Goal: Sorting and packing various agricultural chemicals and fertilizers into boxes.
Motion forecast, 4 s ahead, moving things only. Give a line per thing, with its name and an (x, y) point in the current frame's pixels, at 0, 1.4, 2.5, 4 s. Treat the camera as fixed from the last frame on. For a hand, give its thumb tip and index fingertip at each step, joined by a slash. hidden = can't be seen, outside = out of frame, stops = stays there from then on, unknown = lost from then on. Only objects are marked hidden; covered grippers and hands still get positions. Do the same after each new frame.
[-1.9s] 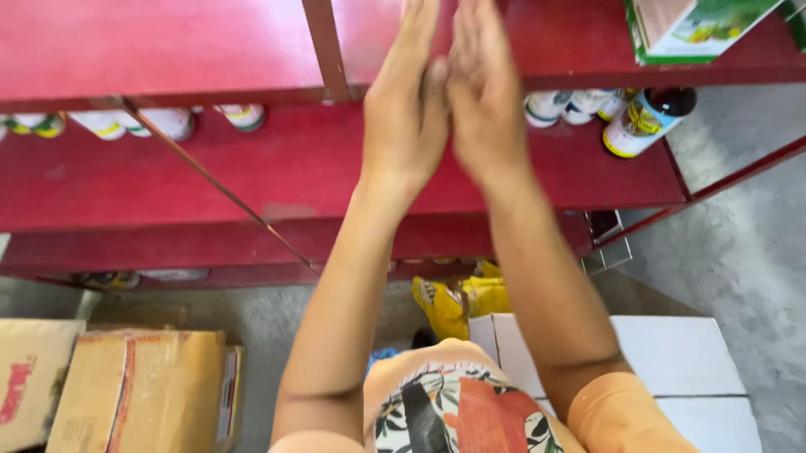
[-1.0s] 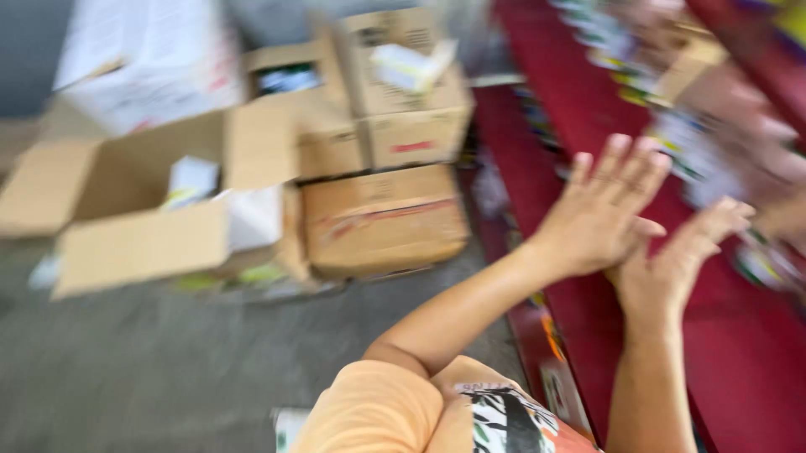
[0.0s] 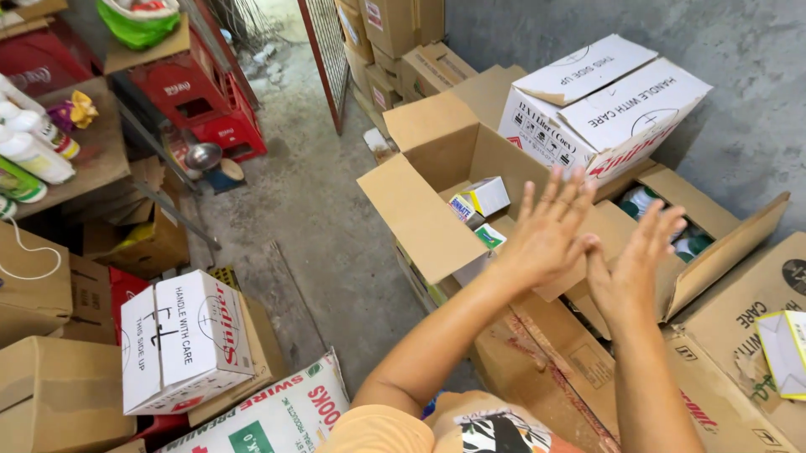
green and white Nativo box: (490, 237) (485, 273) (526, 197) outside
left hand: (596, 240)/(589, 183) (514, 236)/(502, 246) (522, 167)/(531, 175) outside
right hand: (588, 239)/(661, 202) (508, 223)/(527, 252) (547, 181)/(562, 198) unknown

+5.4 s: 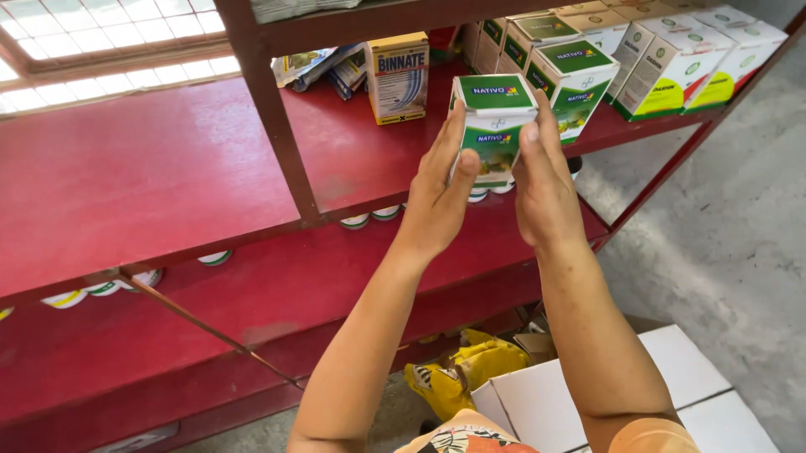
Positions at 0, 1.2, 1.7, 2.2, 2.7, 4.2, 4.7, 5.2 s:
green and white Nativo box: (492, 130) (464, 67) (457, 53) (458, 52) (462, 53) (473, 67) stops
yellow and white Binnate box: (398, 78) (398, 78) (398, 78) (398, 78) (398, 78) (432, 70) (431, 64) (421, 81)
left hand: (471, 154)/(458, 102) (467, 95)/(445, 91) (457, 69)/(444, 69) (455, 67)/(441, 69) (457, 67)/(471, 68) (423, 100)/(395, 83) (424, 99)/(392, 79) (440, 161)/(410, 130)
right hand: (536, 123)/(526, 82) (505, 77)/(490, 57) (483, 54)/(484, 48) (479, 61)/(478, 60) (477, 66)/(455, 67) (447, 87)/(442, 64) (441, 90)/(448, 67) (463, 147)/(461, 116)

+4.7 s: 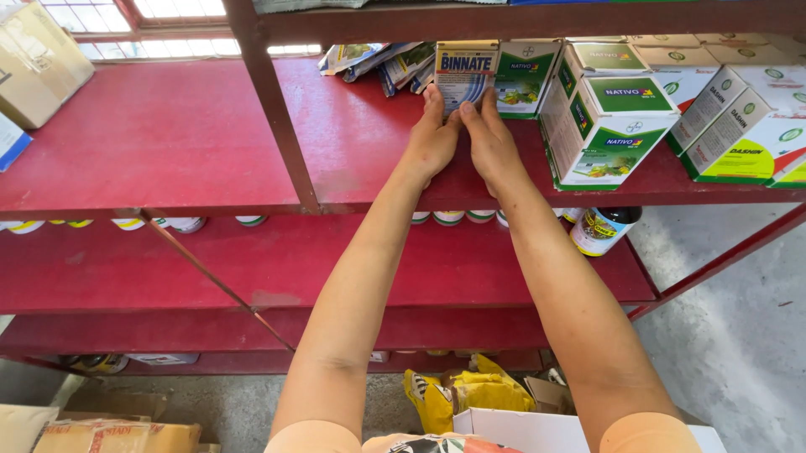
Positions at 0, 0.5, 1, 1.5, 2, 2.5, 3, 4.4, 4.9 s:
left hand: (457, 110)/(432, 84) (440, 178)/(419, 140) (337, 277)/(327, 244) (77, 378)/(45, 350) outside outside outside outside outside
right hand: (468, 104)/(487, 82) (464, 169)/(480, 136) (374, 280)/(403, 232) (117, 386)/(111, 342) outside outside outside outside outside

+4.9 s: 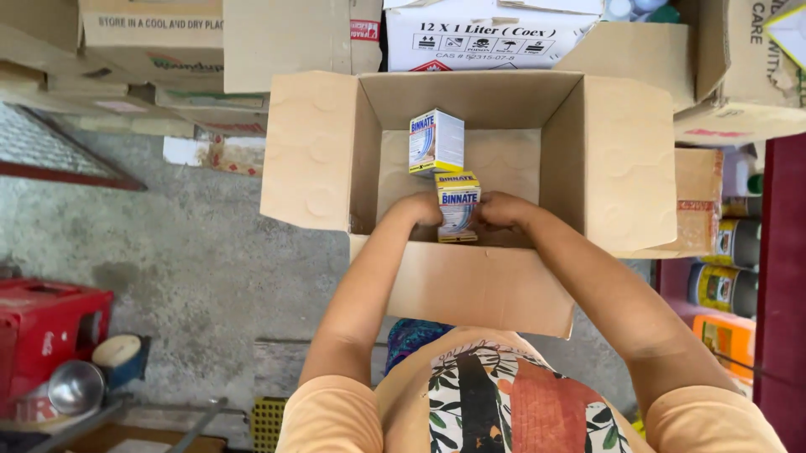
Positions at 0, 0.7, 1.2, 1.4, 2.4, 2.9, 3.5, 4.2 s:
yellow and white Binnate box: (458, 206) (621, 151) outside outside outside outside outside outside
left hand: (439, 224)/(437, 214) (576, 188)/(625, 122) outside outside outside outside outside outside
right hand: (469, 215)/(466, 216) (640, 209)/(677, 151) outside outside outside outside outside outside

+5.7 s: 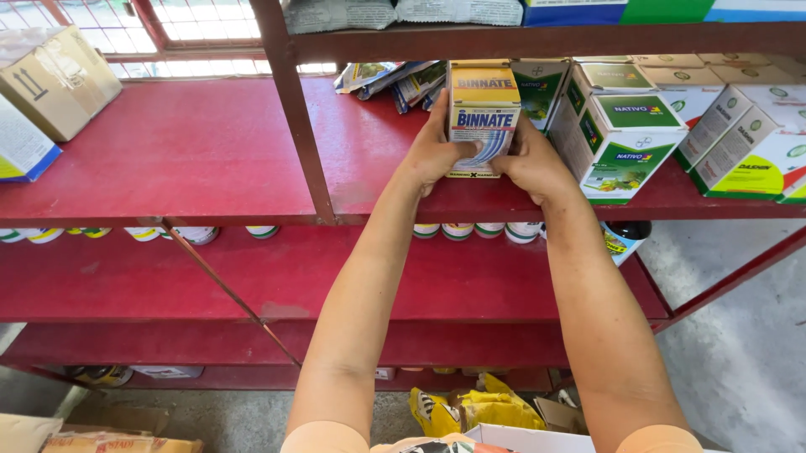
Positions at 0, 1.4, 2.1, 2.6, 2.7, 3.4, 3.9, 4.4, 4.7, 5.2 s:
yellow and white Binnate box: (482, 123) (509, 118) stops
left hand: (481, 147)/(442, 89) (298, 304)/(283, 264) outside outside outside outside outside outside outside outside
right hand: (491, 165)/(489, 113) (318, 309)/(338, 240) outside outside outside outside outside outside outside outside

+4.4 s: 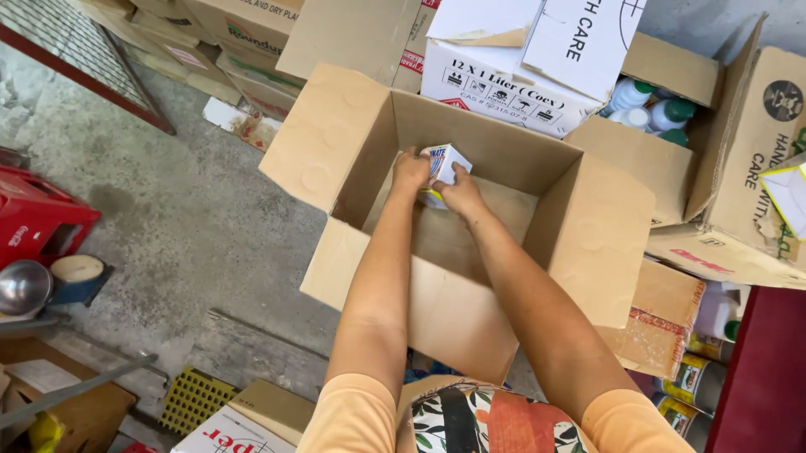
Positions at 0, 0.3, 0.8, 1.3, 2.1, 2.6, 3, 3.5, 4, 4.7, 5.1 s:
yellow and white Binnate box: (445, 174) (441, 173) (467, 182) (571, 223) outside outside outside outside hidden hidden outside
left hand: (425, 151)/(412, 146) (421, 155)/(413, 166) (465, 171)/(458, 166) (545, 245)/(558, 196) outside outside outside outside unknown
right hand: (431, 180)/(454, 160) (441, 183)/(463, 176) (483, 170)/(467, 177) (572, 256)/(588, 243) outside outside outside outside unknown

